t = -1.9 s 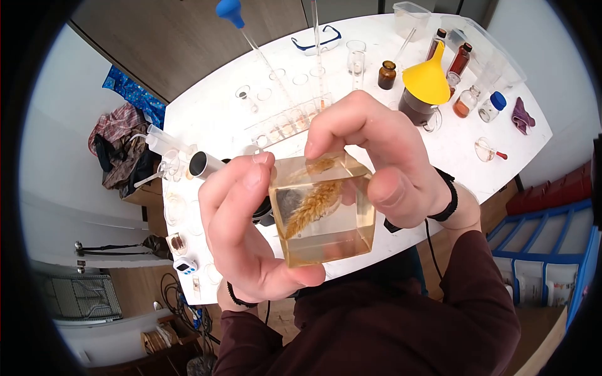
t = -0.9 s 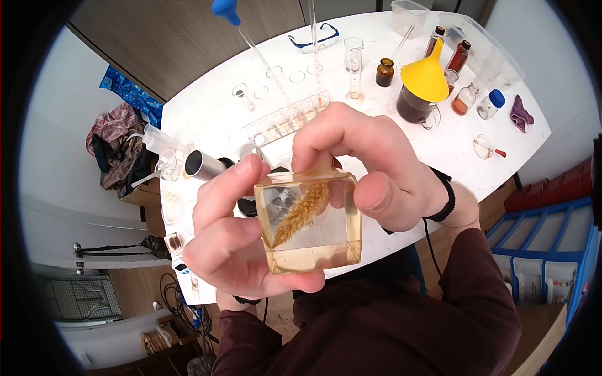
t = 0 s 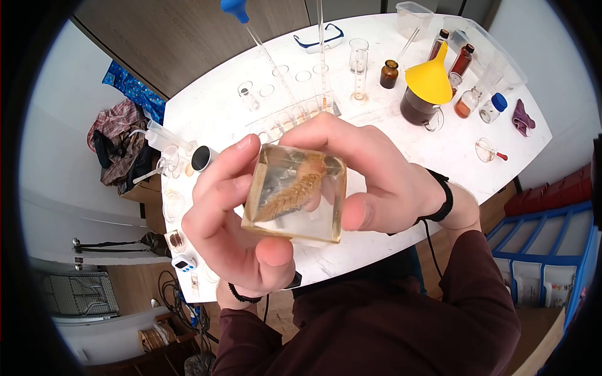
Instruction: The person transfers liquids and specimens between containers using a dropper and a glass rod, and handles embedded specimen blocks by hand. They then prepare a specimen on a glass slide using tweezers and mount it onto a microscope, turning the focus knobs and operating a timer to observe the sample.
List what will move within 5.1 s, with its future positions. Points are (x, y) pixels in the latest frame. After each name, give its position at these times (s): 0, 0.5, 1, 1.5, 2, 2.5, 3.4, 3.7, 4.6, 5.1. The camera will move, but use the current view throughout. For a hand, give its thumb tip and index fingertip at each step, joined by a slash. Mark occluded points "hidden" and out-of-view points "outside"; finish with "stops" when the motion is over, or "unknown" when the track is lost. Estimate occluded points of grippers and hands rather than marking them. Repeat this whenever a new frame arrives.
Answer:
clear resin cube with grass spike: (295, 194) (310, 180) (315, 180) (316, 181) (320, 172) (331, 168) stops
left hand: (282, 275)/(229, 169) (323, 251)/(243, 149) (338, 246)/(246, 149) (342, 249)/(247, 157) (336, 245)/(241, 188) (330, 239)/(269, 198) (337, 242)/(292, 225) (339, 244)/(295, 227) (343, 242)/(297, 224) (347, 239)/(302, 221)
right hand: (318, 236)/(285, 155) (357, 158)/(281, 148) (364, 164)/(281, 147) (368, 167)/(281, 150) (371, 143)/(282, 144) (360, 104)/(290, 150) (368, 96)/(289, 132) (368, 96)/(286, 128) (390, 114)/(278, 136) (392, 114)/(282, 133)

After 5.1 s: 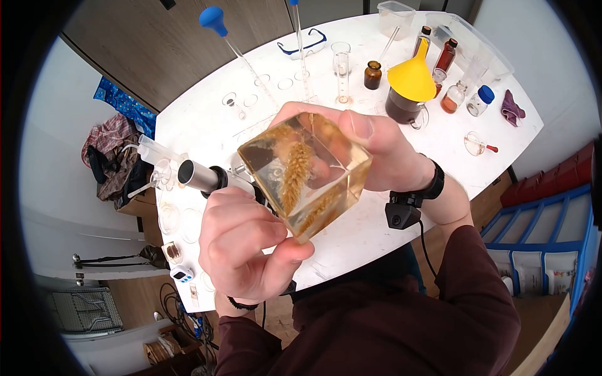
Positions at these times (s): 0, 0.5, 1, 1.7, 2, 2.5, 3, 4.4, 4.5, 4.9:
clear resin cube with grass spike: (304, 175) (306, 170) (315, 172) (316, 168) (315, 168) (309, 169) (305, 167) (308, 174) (304, 177) (303, 180)
left hand: (325, 243)/(278, 227) (330, 238)/(284, 223) (323, 234)/(268, 202) (321, 233)/(274, 207) (321, 233)/(276, 208) (316, 239)/(262, 205) (312, 239)/(252, 192) (299, 244)/(247, 196) (298, 244)/(246, 192) (291, 246)/(238, 188)
right hand: (351, 119)/(259, 143) (353, 113)/(258, 140) (364, 117)/(264, 139) (359, 123)/(260, 139) (356, 134)/(259, 133) (329, 114)/(262, 134) (332, 93)/(275, 149) (361, 116)/(289, 160) (355, 113)/(287, 163) (365, 109)/(292, 170)

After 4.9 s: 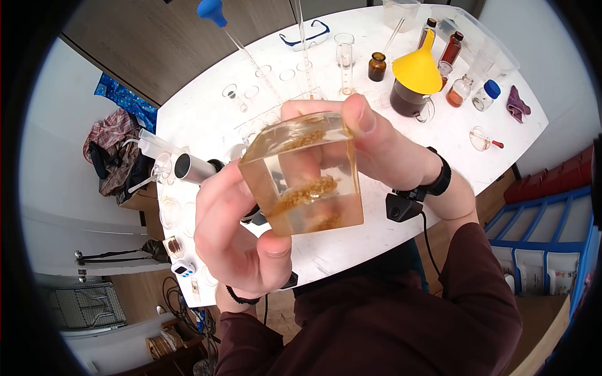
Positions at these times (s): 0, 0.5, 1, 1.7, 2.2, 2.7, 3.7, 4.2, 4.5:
clear resin cube with grass spike: (305, 174) (304, 172) (292, 193) (284, 231) (262, 253) (287, 241) (129, 232) (163, 236) (173, 228)
left hand: (292, 245)/(235, 183) (302, 211)/(240, 172) (283, 226)/(208, 183) (363, 249)/(248, 198) (275, 355)/(233, 217) (358, 285)/(221, 209) (121, 237)/(113, 225) (171, 239)/(155, 230) (181, 234)/(162, 222)
right hand: (373, 96)/(293, 163) (341, 79)/(296, 165) (352, 129)/(282, 161) (287, 238)/(270, 208) (305, 283)/(276, 233) (299, 258)/(265, 212) (572, 200)/(574, 196) (577, 222)/(570, 217) (570, 211)/(564, 208)

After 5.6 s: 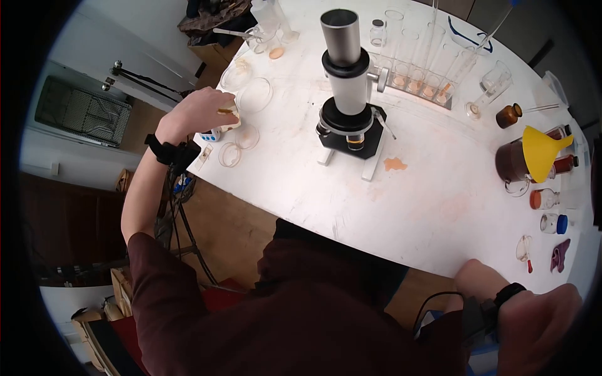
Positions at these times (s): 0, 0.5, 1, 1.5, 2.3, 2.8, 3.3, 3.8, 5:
clear resin cube with grass spike: (228, 116) (240, 105) stops
clear resin block with brown specimen: (216, 106) (216, 106) (216, 106) (216, 106) (216, 103) (215, 98) (302, 216) (309, 249) (361, 226)
left hand: (232, 121)/(230, 103) (244, 109)/(240, 90) (243, 110)/(241, 89) (212, 96)/(207, 85) (221, 106)/(213, 93) (213, 105)/(220, 83) (257, 204)/(327, 186) (249, 236)/(341, 219) (319, 184)/(381, 206)

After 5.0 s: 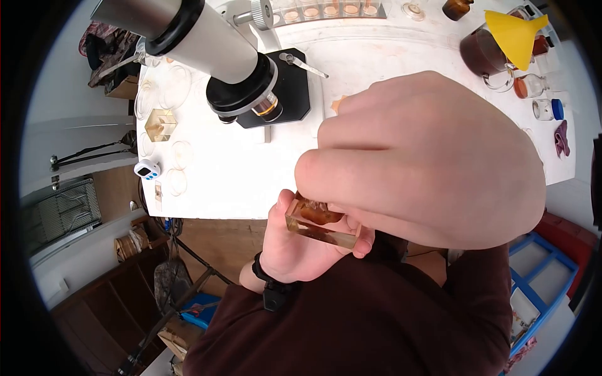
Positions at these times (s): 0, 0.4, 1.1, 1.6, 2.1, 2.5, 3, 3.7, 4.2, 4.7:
left hand: (249, 187)/(339, 181) (260, 177)/(344, 169) (246, 210)/(342, 176) (248, 199)/(350, 182) (243, 206)/(339, 190) (243, 197)/(338, 187) (250, 191)/(350, 187) (266, 185)/(355, 201) (261, 185)/(343, 211) (262, 179)/(347, 206)
right hand: (338, 201)/(329, 184) (352, 191)/(345, 176) (358, 205)/(347, 189) (356, 213)/(343, 187) (353, 210)/(340, 189) (354, 199)/(340, 179) (350, 205)/(339, 182) (357, 218)/(335, 194) (357, 221)/(351, 192) (354, 205)/(361, 184)

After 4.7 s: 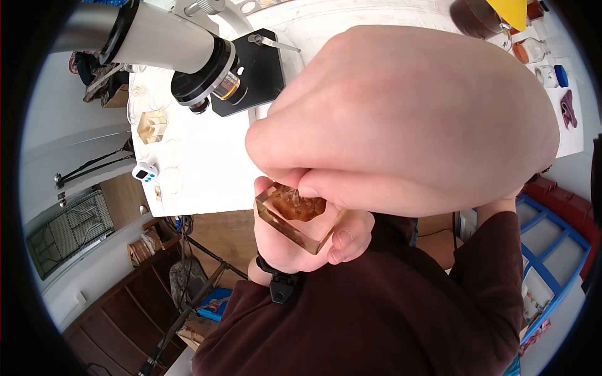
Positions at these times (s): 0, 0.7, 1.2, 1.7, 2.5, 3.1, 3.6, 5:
clear resin block with brown specimen: (300, 210) (310, 215) (309, 219) (317, 229) (295, 226) (282, 229) (281, 234) (269, 215)
left hand: (238, 166)/(326, 187) (236, 239)/(315, 163) (302, 254)/(324, 163) (328, 267)/(301, 170) (343, 238)/(261, 160) (330, 249)/(253, 156) (333, 248)/(245, 164) (240, 233)/(281, 132)
right hand: (319, 184)/(325, 158) (324, 196)/(328, 179) (328, 205)/(324, 190) (337, 200)/(334, 190) (350, 222)/(352, 210) (332, 226)/(334, 208) (321, 232)/(323, 214) (316, 219)/(316, 206)

